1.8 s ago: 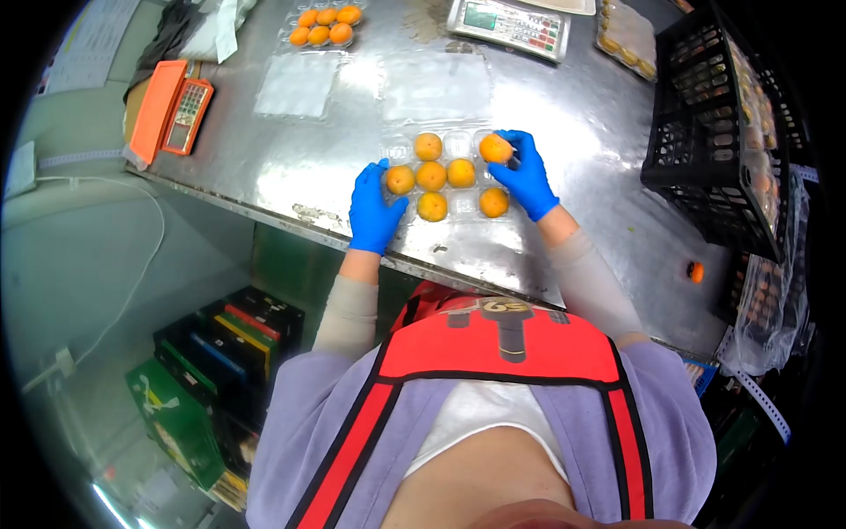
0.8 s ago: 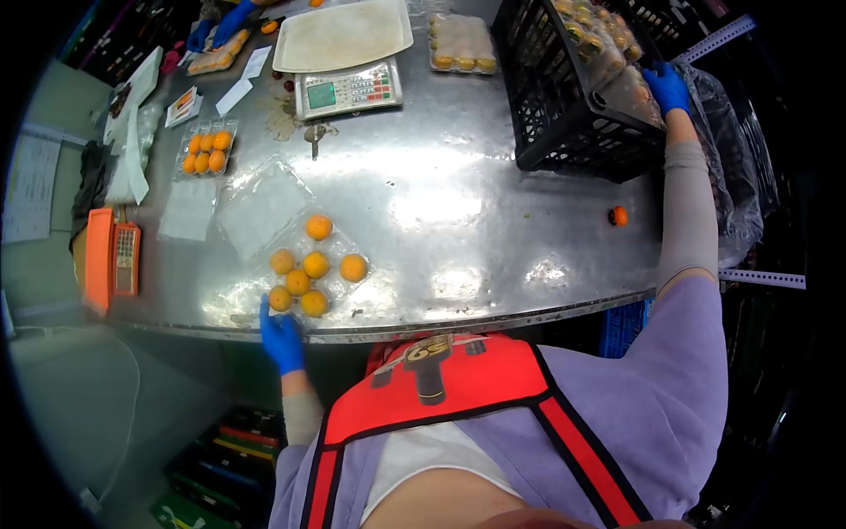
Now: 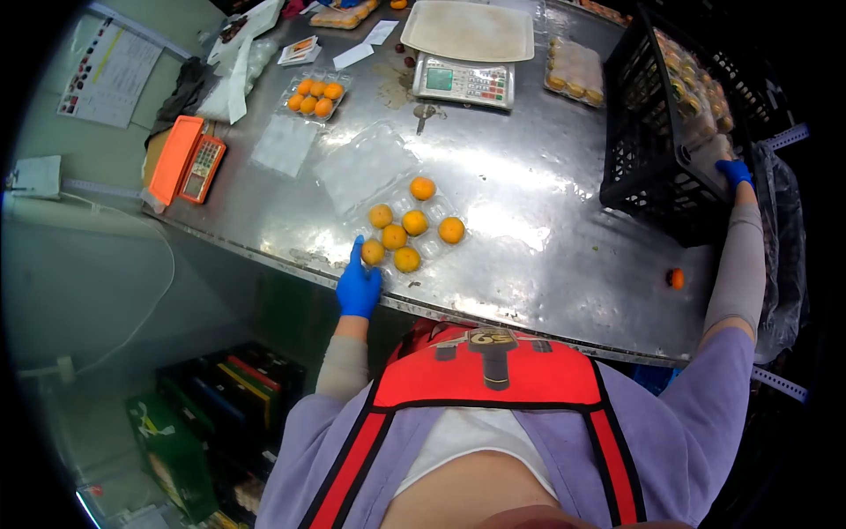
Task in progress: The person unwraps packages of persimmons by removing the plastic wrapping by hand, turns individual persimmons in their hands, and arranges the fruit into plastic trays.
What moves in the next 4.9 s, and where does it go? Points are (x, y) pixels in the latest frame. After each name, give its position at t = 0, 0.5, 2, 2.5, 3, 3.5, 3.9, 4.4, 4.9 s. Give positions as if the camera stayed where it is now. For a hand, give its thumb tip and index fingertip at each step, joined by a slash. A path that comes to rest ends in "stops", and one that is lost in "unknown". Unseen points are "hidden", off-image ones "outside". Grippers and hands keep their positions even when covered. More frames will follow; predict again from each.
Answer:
clear clamshell pack of twelve persimmons: (714, 159) (765, 158) (555, 186) (533, 203) (537, 202) (532, 212) stops
left hand: (376, 274)/(359, 239) (357, 273)/(336, 242) (519, 203)/(543, 172) (507, 238)/(529, 207) (513, 217)/(534, 192) (474, 131)/(488, 95) (496, 214)/(488, 196) (500, 222)/(487, 204) (506, 234)/(502, 200)
right hand: (717, 162)/(723, 162) (783, 175)/(788, 167) (517, 232)/(525, 210) (547, 258)/(536, 253) (538, 237)/(527, 242) (532, 252)/(520, 257) (532, 252)/(520, 257) (526, 265)/(514, 265) (532, 233)/(513, 222)

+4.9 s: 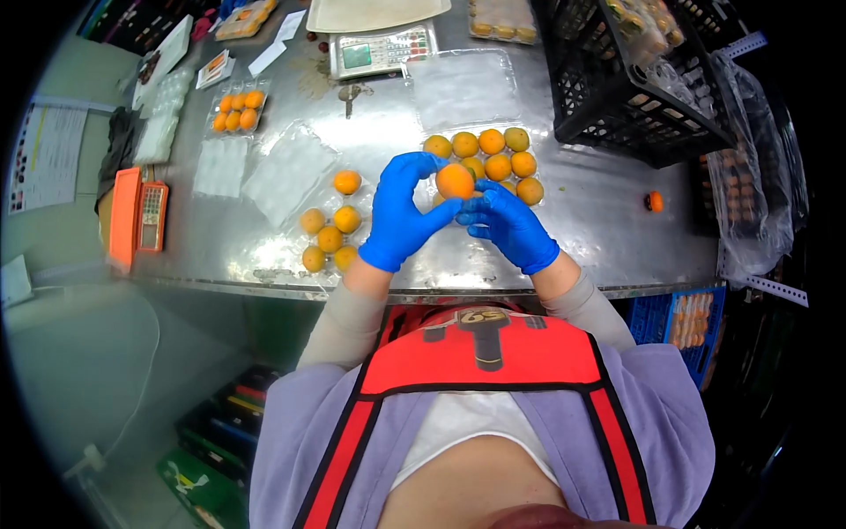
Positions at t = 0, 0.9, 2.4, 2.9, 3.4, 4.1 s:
deep orange persimmon: (455, 181) (409, 189) (432, 183) (470, 185) (468, 190) (438, 213)
labelled closed persimmon package: hidden hidden (576, 191) (613, 220) (611, 213) (611, 213)
left hand: (457, 202)/(442, 167) (402, 213)/(371, 144) (443, 210)/(395, 131) (483, 208)/(460, 136) (473, 206)/(460, 144) (440, 227)/(415, 170)
right hand: (487, 194)/(464, 185) (411, 227)/(440, 134) (630, 217)/(608, 193) (641, 247)/(622, 236) (582, 212)/(576, 205) (450, 188)/(435, 194)

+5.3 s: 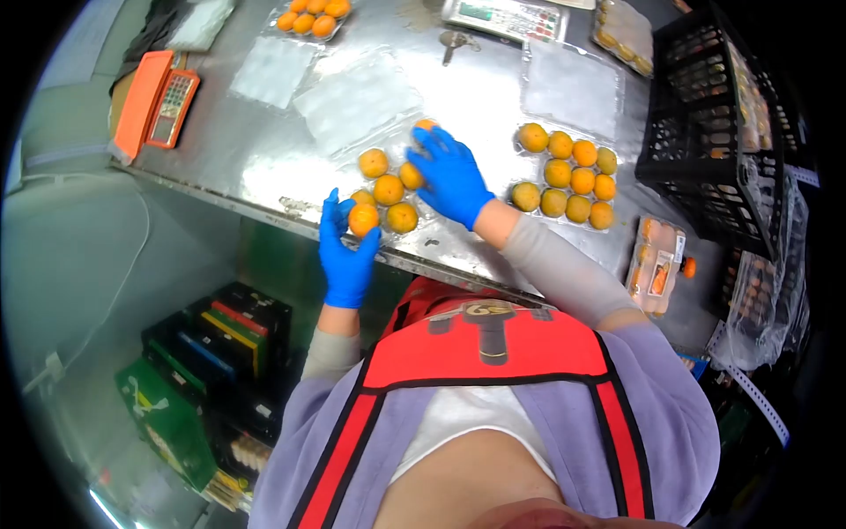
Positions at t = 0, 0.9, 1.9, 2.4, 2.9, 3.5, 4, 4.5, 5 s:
deep orange persimmon: (364, 220) (386, 202) (347, 189) (352, 169) (395, 145) (399, 147) stops
yellow-orange persimmon: (412, 175) (536, 164) stops
yellow persimmon with green calyx: (373, 164) (373, 164) (368, 164) (402, 145) (435, 154) (450, 175) (556, 226) (613, 242) (607, 240)
left hand: (375, 231)/(334, 194) (399, 215)/(358, 172) (359, 202)/(317, 166) (361, 181)/(318, 148) (404, 157)/(391, 115) (407, 160)/(392, 118) (494, 201)/(500, 175) (568, 202)/(580, 176) (602, 199)/(610, 180)
right hand: (421, 185)/(410, 155) (529, 168)/(545, 150) (373, 175)/(364, 153) (421, 125)/(398, 129) (444, 162)/(433, 134) (452, 198)/(453, 152) (551, 242)/(566, 212) (606, 247)/(624, 235) (601, 245)/(612, 233)

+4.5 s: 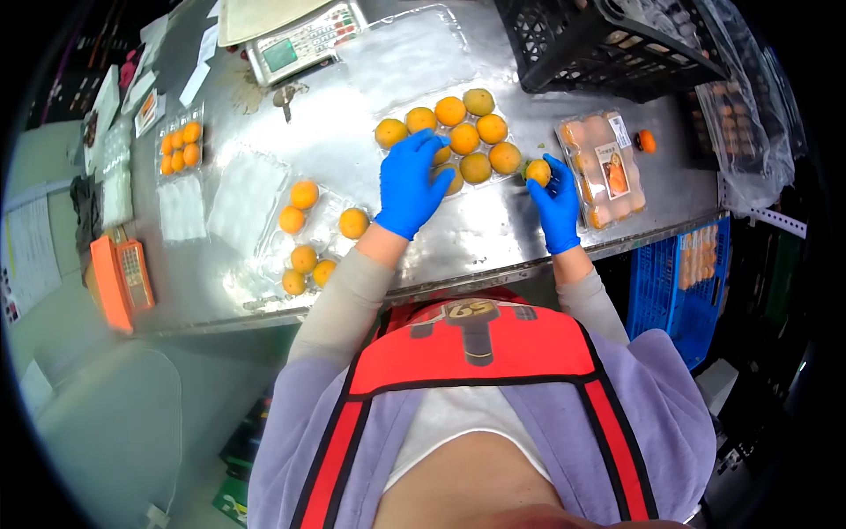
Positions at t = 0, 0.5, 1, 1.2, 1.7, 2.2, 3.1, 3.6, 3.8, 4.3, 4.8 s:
yellow persimmon with green calyx: (537, 173) (529, 176) (536, 171) (538, 160) (491, 127) (489, 128) hidden hidden hidden hidden hidden
orange persimmon with green calyx: (464, 138) (466, 137) (469, 136) (485, 123) (460, 141) (445, 154) (431, 166) (421, 164) (417, 171) (414, 167) (411, 173)
left hand: (450, 173)/(444, 142) (492, 143)/(488, 119) (487, 139)/(487, 112) (485, 143)/(472, 103) (458, 165)/(449, 109) (435, 172)/(432, 119) (409, 165)/(423, 133) (424, 186)/(416, 135) (408, 173)/(411, 138) (395, 167)/(389, 124) (424, 202)/(381, 138)
right hand: (529, 184)/(544, 159) (523, 185)/(531, 164) (532, 181)/(541, 158) (534, 172)/(545, 147) (488, 139)/(493, 111) (488, 138)/(490, 111) (429, 192)/(432, 139) (418, 189)/(420, 138) (411, 196)/(410, 146) (412, 192)/(413, 139) (424, 166)/(417, 134)

